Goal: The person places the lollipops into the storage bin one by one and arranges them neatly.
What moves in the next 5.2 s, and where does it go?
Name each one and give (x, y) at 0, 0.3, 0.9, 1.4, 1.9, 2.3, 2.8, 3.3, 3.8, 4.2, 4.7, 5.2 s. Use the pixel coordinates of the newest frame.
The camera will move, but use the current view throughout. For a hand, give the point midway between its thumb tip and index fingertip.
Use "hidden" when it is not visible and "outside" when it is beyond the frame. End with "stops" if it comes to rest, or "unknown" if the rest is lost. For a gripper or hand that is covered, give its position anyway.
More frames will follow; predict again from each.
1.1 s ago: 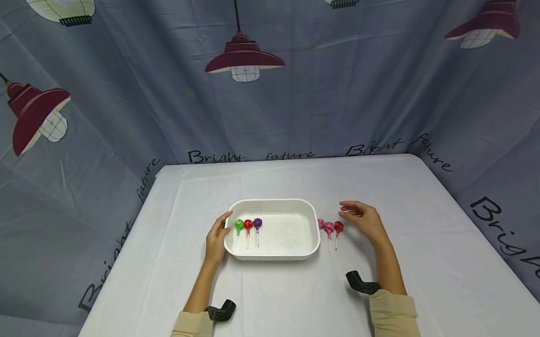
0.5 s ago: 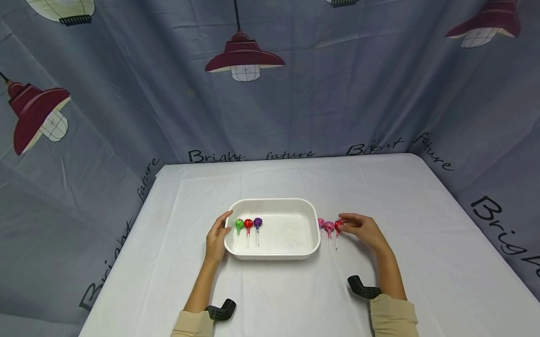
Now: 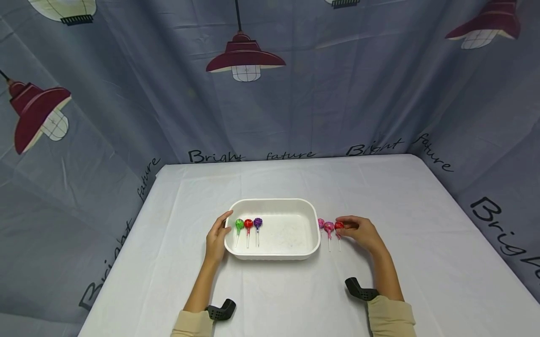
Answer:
red lollipop: (338, 228) (339, 229) (340, 228) (340, 222) (333, 214) (317, 206) (296, 204) (274, 210) (268, 218) (268, 221) stops
right hand: (343, 226) (343, 226) (344, 226) (344, 218) (337, 211) (321, 204) (299, 201) (278, 208) (272, 215) (272, 219) (273, 221) (272, 223)

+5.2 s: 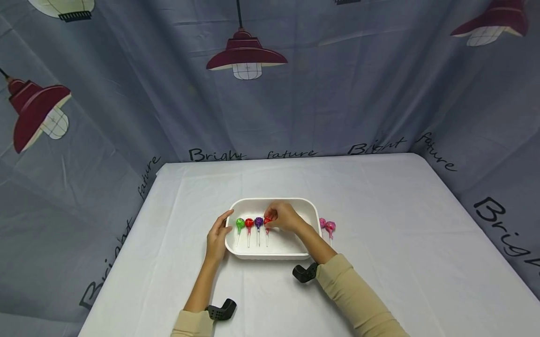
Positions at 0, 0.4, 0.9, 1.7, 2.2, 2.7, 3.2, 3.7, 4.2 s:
right hand: (273, 223) (273, 223) (274, 222) (284, 213) (317, 198) (340, 206) (337, 221) (336, 224) (336, 227)

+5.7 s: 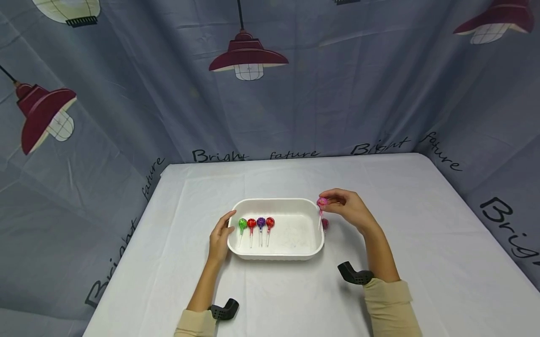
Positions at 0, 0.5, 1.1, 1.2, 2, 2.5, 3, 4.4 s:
pink lollipop: (322, 205) (303, 208) (284, 214) (283, 215) (282, 220) (281, 222) stops
right hand: (327, 203) (308, 206) (289, 212) (288, 213) (287, 218) stops

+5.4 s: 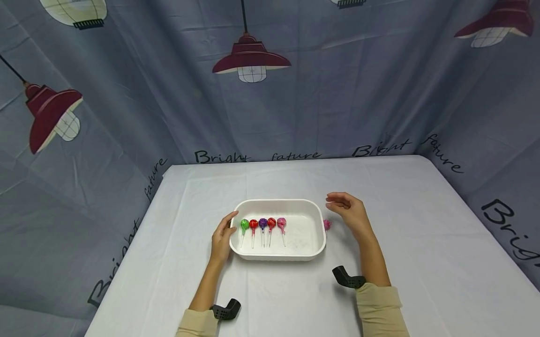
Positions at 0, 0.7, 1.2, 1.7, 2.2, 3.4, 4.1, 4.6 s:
pink lollipop: (327, 226) (327, 226) (328, 225) (333, 223) (333, 205) (288, 211) (290, 219) (292, 223)
right hand: (335, 200) (332, 220) (331, 224) (337, 220) (338, 202) (293, 209) (296, 216) (297, 221)

